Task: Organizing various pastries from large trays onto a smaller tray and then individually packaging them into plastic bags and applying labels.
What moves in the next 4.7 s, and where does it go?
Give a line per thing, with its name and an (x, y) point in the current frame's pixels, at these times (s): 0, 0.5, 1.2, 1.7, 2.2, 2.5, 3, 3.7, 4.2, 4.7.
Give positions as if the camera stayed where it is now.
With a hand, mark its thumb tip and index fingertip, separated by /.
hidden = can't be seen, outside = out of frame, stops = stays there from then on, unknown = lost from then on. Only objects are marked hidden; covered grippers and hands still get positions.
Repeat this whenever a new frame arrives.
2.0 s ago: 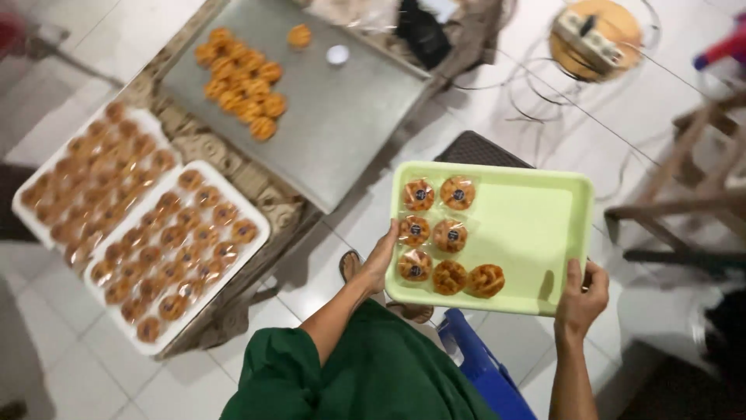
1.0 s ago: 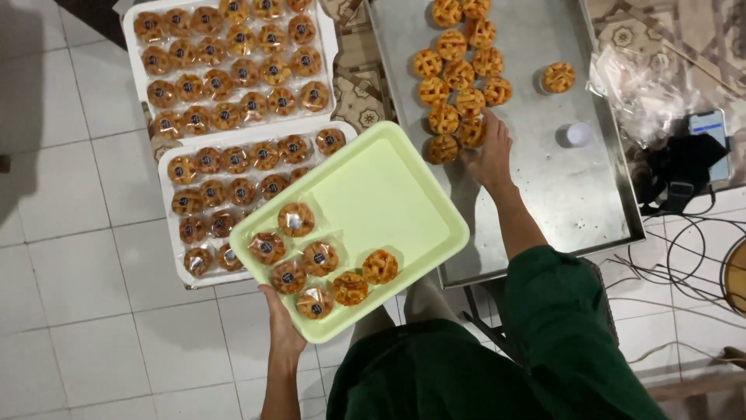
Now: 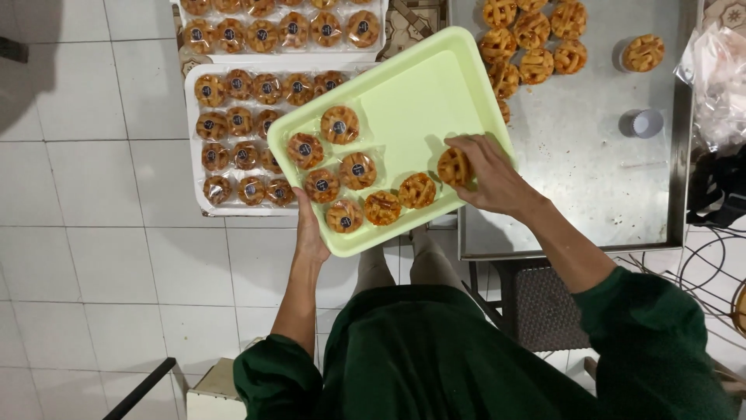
light green plastic tray: (390, 141) (378, 141) (356, 152) (397, 150) (381, 154) (359, 158) (339, 162) (373, 143) (368, 145) (366, 150)
unwrapped lattice pastry: (455, 167) (441, 159) (419, 172) (432, 174) (445, 176) (423, 173) (401, 174) (435, 167) (434, 171) (426, 170)
unwrapped lattice pastry: (502, 112) (502, 112) (497, 120) (421, 142) (389, 154) (366, 155) (344, 159) (378, 144) (380, 145) (373, 147)
unwrapped lattice pastry: (504, 79) (504, 79) (504, 79) (504, 79) (504, 79) (503, 76) (502, 76) (448, 113) (422, 125) (412, 127)
left hand: (289, 188)/(329, 175) (281, 180)/(323, 172) (259, 194)/(301, 182) (293, 180)/(334, 173) (281, 188)/(322, 183) (263, 198)/(306, 187) (245, 200)/(288, 190) (269, 179)/(314, 173) (269, 175)/(313, 173) (263, 179)/(307, 175)
right hand: (460, 188)/(447, 140) (479, 151)/(480, 92) (481, 127)/(524, 95) (420, 166)/(420, 107) (491, 97)/(534, 48) (478, 92)/(548, 69) (483, 82)/(545, 63) (440, 138)/(445, 75) (423, 146)/(423, 71) (516, 88)/(545, 28)

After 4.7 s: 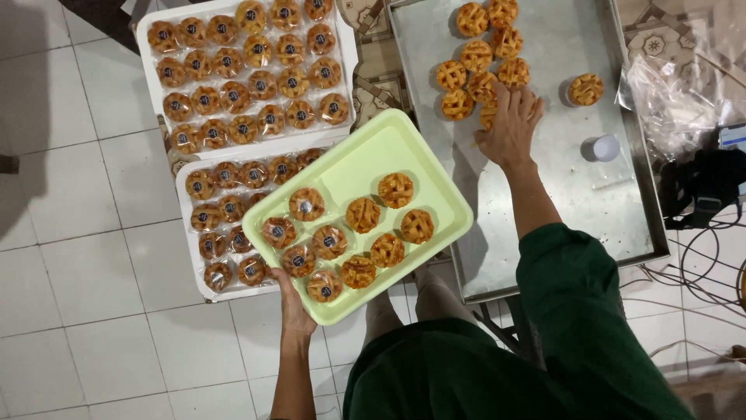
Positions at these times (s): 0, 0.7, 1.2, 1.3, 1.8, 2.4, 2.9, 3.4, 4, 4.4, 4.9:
light green plastic tray: (357, 217) (392, 209) (477, 271) (487, 291) outside outside outside outside outside stops
unwrapped lattice pastry: (416, 225) (453, 230) (459, 314) (462, 331) outside outside outside outside outside stops
unwrapped lattice pastry: (362, 213) (401, 209) (478, 277) (486, 298) outside outside outside outside outside stops
unwrapped lattice pastry: (395, 189) (440, 191) (537, 306) (540, 335) outside outside outside outside outside stops
unwrapped lattice pastry: (490, 114) (517, 132) (546, 262) (566, 304) outside outside outside outside outside stops
left hand: (263, 266)/(305, 249) (307, 249)/(336, 235) (429, 247)/(434, 253) (461, 276)/(462, 268) outside outside outside outside outside outside outside
right hand: (483, 136)/(496, 85) (502, 151)/(525, 91) (534, 280)/(584, 238) (558, 321)/(616, 283) outside outside outside outside outside outside outside

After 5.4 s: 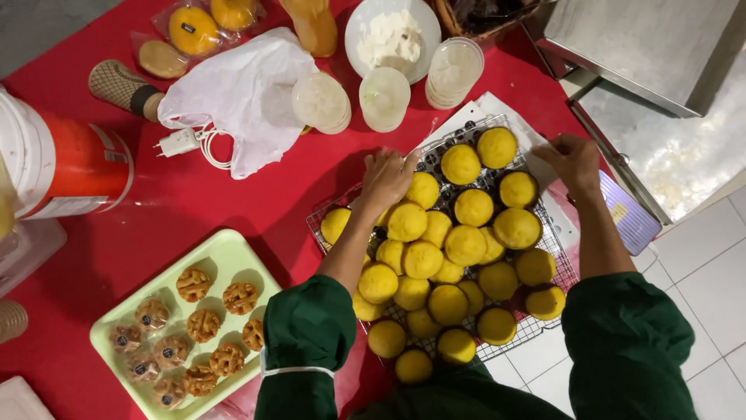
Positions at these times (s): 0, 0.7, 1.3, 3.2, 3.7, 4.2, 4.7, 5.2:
wire rack of yellow cakes: (446, 251) (443, 243) (444, 241) (536, 337) stops
sheet of round label stickers: (557, 210) (557, 210) (557, 210) hidden (567, 201) (460, 247) (460, 240) (460, 240)
white paper tissue: (539, 149) (583, 124) (606, 144) (606, 144) (606, 144) (606, 144) (606, 144) (594, 106)
left hand: (420, 150)/(403, 168) (403, 160)/(389, 151) (395, 163)/(385, 164) (421, 166)/(407, 152) (387, 268)/(422, 215) (336, 304)/(321, 286) (352, 316)/(316, 291) (334, 324)/(324, 308)
right hand: (535, 148)/(546, 145) (649, 117)/(636, 125) (569, 171)/(569, 165) unknown

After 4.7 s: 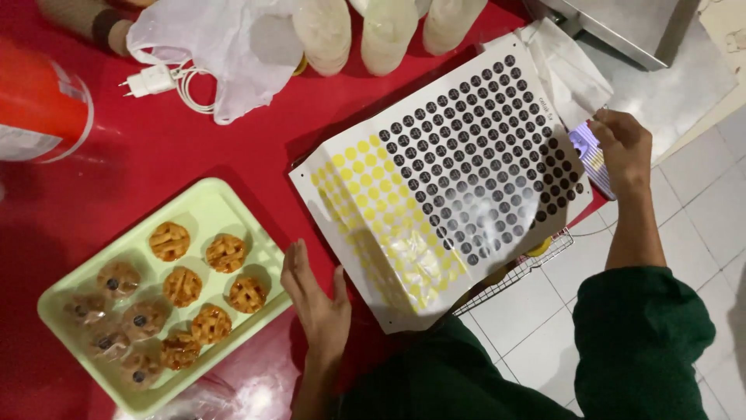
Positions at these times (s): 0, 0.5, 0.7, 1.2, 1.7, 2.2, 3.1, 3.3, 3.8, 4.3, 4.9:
white paper tissue: (571, 70) (564, 58) (559, 52) (413, 229) (377, 268) (410, 275) (398, 298) (383, 281) (296, 150) (310, 120) (310, 120)
purple smartphone: (590, 157) (590, 157) (590, 157) (590, 157) (590, 157) (590, 157) (590, 157) (590, 157) (590, 157) (586, 153) (621, 152)
left hand: (338, 268)/(300, 240) (319, 276)/(309, 257) (315, 276)/(304, 260) (381, 218)/(395, 189) (356, 273)/(363, 269) (403, 275)/(396, 254) (391, 274)/(390, 263) (375, 278)/(373, 245) (265, 178)/(275, 153) (279, 153)/(268, 125) (91, 383)/(55, 383)
right hand: (595, 127)/(595, 116) (548, 82)/(545, 83) (581, 66)/(578, 57) (417, 241)/(407, 239) (381, 260)/(366, 251) (411, 272)/(395, 270) (400, 282)/(400, 287) (388, 271)/(384, 268) (566, 168)/(585, 135) (582, 184)/(607, 144) (627, 161)/(619, 146)

